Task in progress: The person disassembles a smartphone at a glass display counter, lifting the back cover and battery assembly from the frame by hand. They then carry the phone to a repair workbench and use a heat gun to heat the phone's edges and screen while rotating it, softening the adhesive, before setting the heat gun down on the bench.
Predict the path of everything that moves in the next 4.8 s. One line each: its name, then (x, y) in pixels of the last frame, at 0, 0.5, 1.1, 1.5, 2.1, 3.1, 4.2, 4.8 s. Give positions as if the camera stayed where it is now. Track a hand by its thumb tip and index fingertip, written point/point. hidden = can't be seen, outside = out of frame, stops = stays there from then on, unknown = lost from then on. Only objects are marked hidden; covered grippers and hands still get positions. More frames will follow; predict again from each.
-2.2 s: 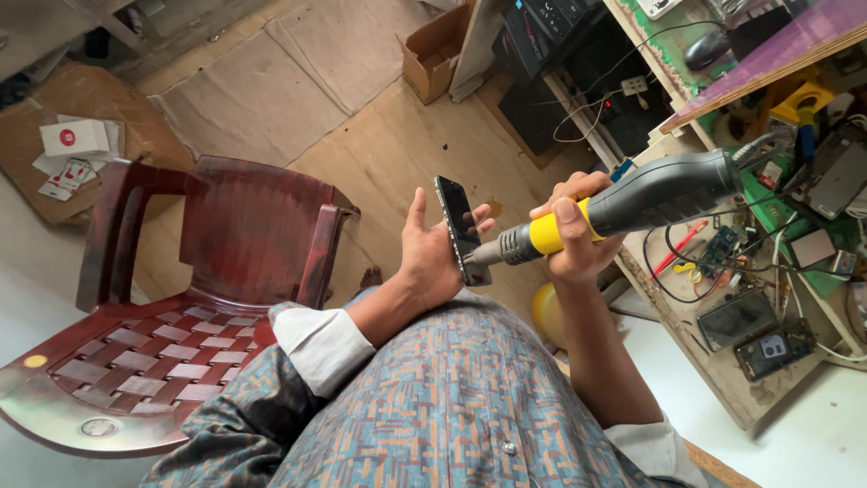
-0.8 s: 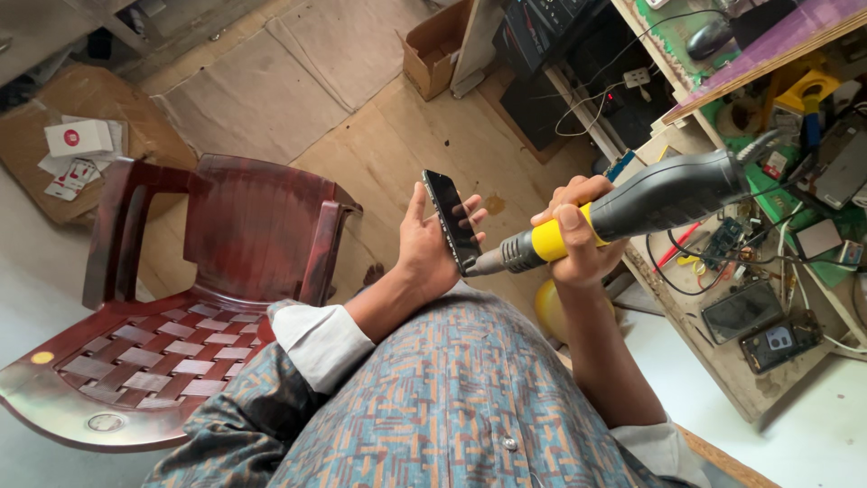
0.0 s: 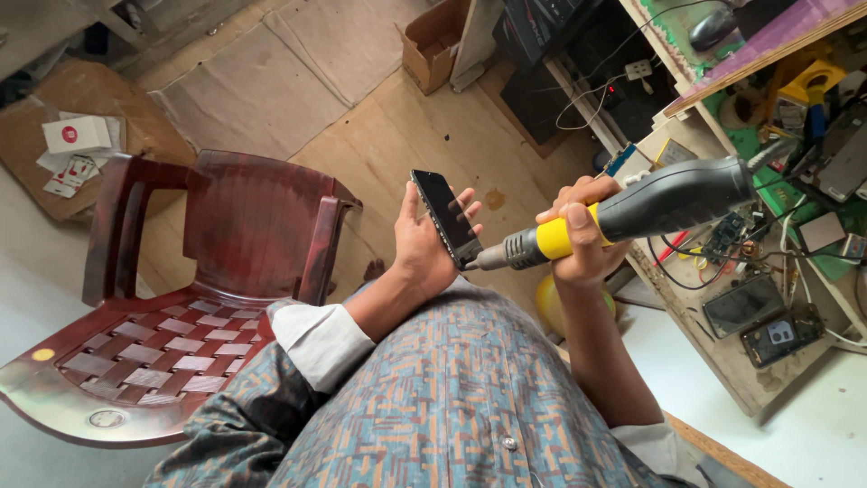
yellow and black heat gun: (618, 217) (619, 210) (621, 204) (627, 203) (628, 205) (607, 211) (626, 221) (636, 218)
left hand: (405, 180)/(453, 189) (409, 180)/(454, 183) (409, 175)/(455, 176) (408, 174)/(456, 174) (406, 175)/(458, 174) (411, 176)/(461, 177) (415, 179)/(469, 180) (419, 181)/(474, 180)
right hand: (572, 211)/(573, 206) (578, 202)/(579, 195) (582, 196)/(584, 188) (591, 188)/(596, 179) (596, 189)/(639, 160) (566, 205)/(566, 196) (593, 207)/(596, 193) (609, 200)/(645, 175)

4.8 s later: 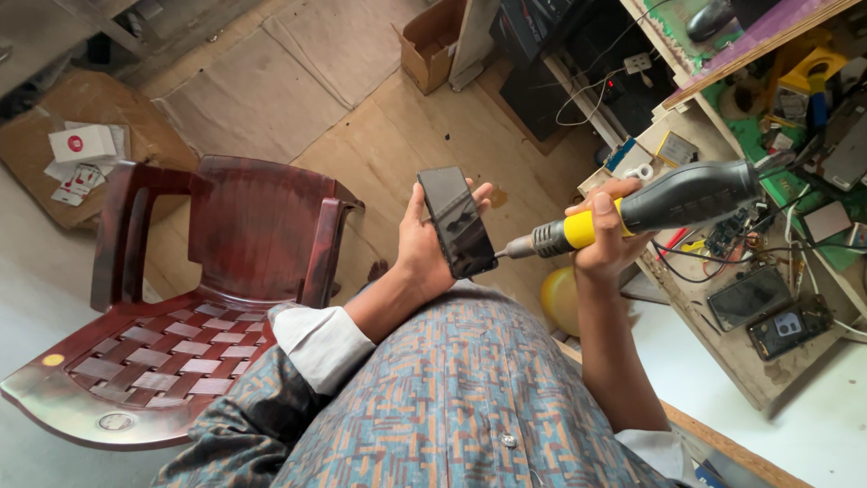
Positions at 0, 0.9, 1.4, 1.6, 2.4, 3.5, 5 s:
black smartphone: (457, 222) (469, 224) (476, 217) (478, 216) (481, 219) (486, 222) (495, 224)
yellow and black heat gun: (634, 214) (635, 196) (644, 176) (644, 170) (642, 151) (645, 122) (636, 100)
left hand: (416, 183)/(471, 180) (432, 183)/(488, 188) (440, 172)/(496, 182) (441, 172)/(499, 182) (445, 171)/(506, 184) (449, 170)/(509, 182) (460, 166)/(525, 185)
right hand: (606, 197)/(642, 171) (606, 174)/(652, 148) (611, 148)/(648, 130) (610, 141)/(644, 125) (611, 114)/(686, 77) (614, 69)/(647, 64) (585, 60)/(617, 29)

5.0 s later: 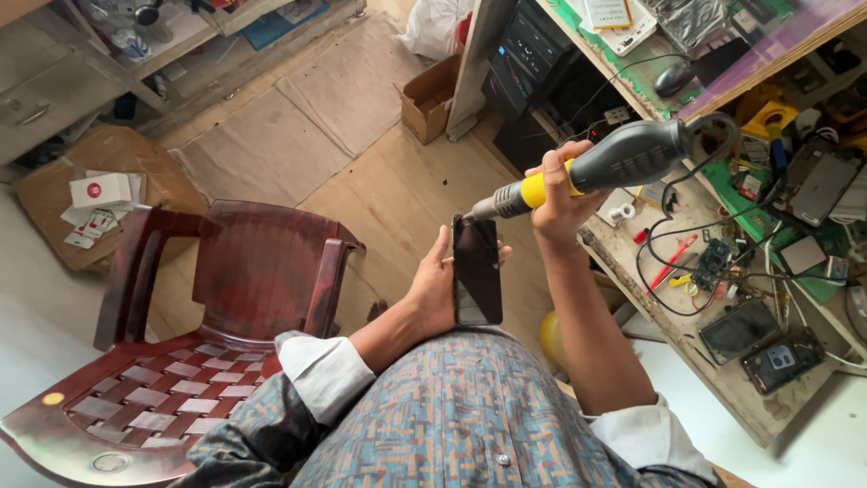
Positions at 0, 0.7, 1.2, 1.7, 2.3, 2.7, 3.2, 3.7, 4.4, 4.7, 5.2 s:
yellow and black heat gun: (583, 174) (580, 172) (584, 175) (572, 179) (578, 177) (586, 182) (592, 178) (595, 177) (599, 175) (602, 176) (606, 191)
right hand: (541, 138)/(557, 122) (542, 132)/(607, 99) (554, 136)/(645, 105) (532, 140)/(583, 112) (539, 134)/(602, 106) (557, 136)/(622, 111) (569, 137)/(635, 119) (575, 131)/(643, 114) (579, 135)/(652, 119) (582, 136)/(637, 126) (585, 152)/(664, 133)

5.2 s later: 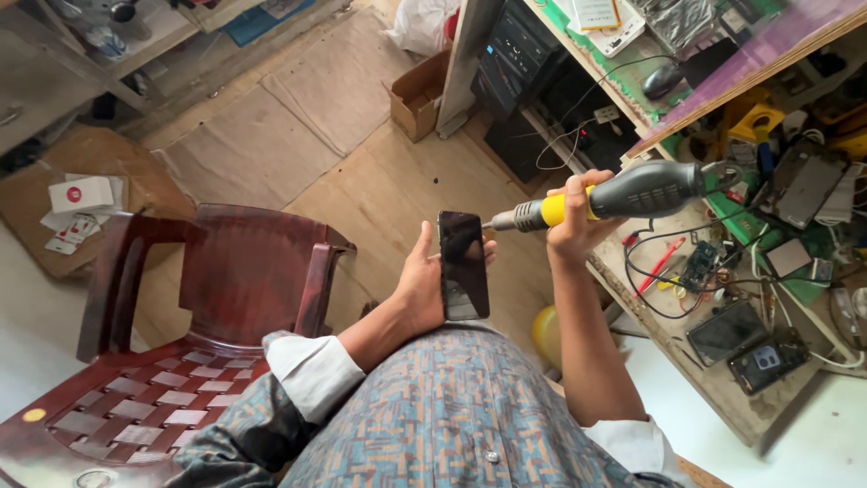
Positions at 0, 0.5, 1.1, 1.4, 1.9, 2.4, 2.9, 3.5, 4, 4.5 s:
yellow and black heat gun: (600, 201) (601, 211) (609, 225) (607, 226) (606, 233) (600, 245) (603, 254) (603, 258) (605, 266) (599, 271)
left hand: (423, 218)/(485, 232) (420, 220)/(485, 234) (419, 222)/(489, 241) (420, 223)/(488, 241) (418, 222)/(487, 239) (414, 221)/(478, 236) (410, 222)/(475, 235) stops
right hand: (579, 161)/(659, 142) (574, 173)/(629, 153) (584, 190)/(615, 179) (581, 192)/(627, 175) (580, 202)/(618, 182) (571, 221)/(588, 210) (574, 237)/(583, 231) (573, 242)/(581, 231) (574, 254)/(631, 211) (568, 260)/(579, 247)

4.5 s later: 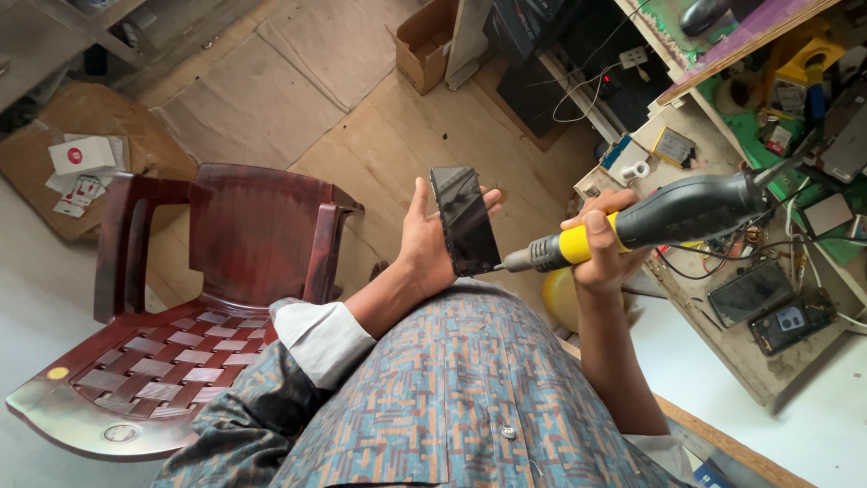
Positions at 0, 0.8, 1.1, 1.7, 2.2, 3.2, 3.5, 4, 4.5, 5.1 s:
yellow and black heat gun: (630, 228) (610, 244) (607, 243) (604, 241) (597, 219) (603, 201) (603, 200) (608, 194) (605, 180) (603, 162)
left hand: (417, 176)/(486, 187) (416, 177)/(480, 188) (419, 178)/(480, 191) (420, 179)/(481, 193) (424, 180)/(483, 192) (429, 178)/(490, 196) (432, 177)/(499, 199) (434, 175)/(505, 201) stops
right hand: (596, 216)/(608, 203) (568, 233)/(573, 225) (564, 233)/(569, 223) (557, 234)/(562, 224) (550, 208)/(559, 203) (555, 190)/(562, 183) (556, 189)/(563, 183) (561, 180)/(569, 174) (559, 164)/(568, 163) (561, 143)/(571, 139)

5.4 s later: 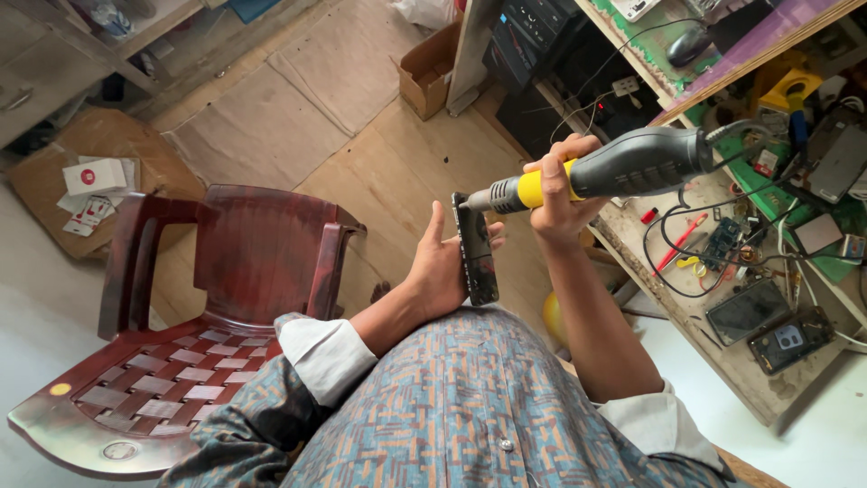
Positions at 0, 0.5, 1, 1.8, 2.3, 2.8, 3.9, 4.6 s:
black smartphone: (475, 249) (475, 250) (477, 251) (476, 252) (476, 251) (474, 249) (472, 245) (431, 229)
yellow and black heat gun: (589, 176) (590, 170) (591, 172) (595, 181) (594, 181) (590, 192) (593, 197) (855, 291)
left hand: (430, 201)/(493, 218) (431, 203)/(496, 223) (434, 202)/(499, 225) (436, 204)/(503, 232) (436, 204)/(502, 231) (435, 199)/(502, 227) (433, 191)/(505, 222) (391, 187)/(442, 182)
right hand: (549, 159)/(567, 146) (547, 145)/(583, 129) (552, 145)/(575, 131) (554, 159)/(582, 138) (552, 160)/(576, 144) (550, 179)/(561, 172) (551, 186)/(557, 182) outside/(859, 266)

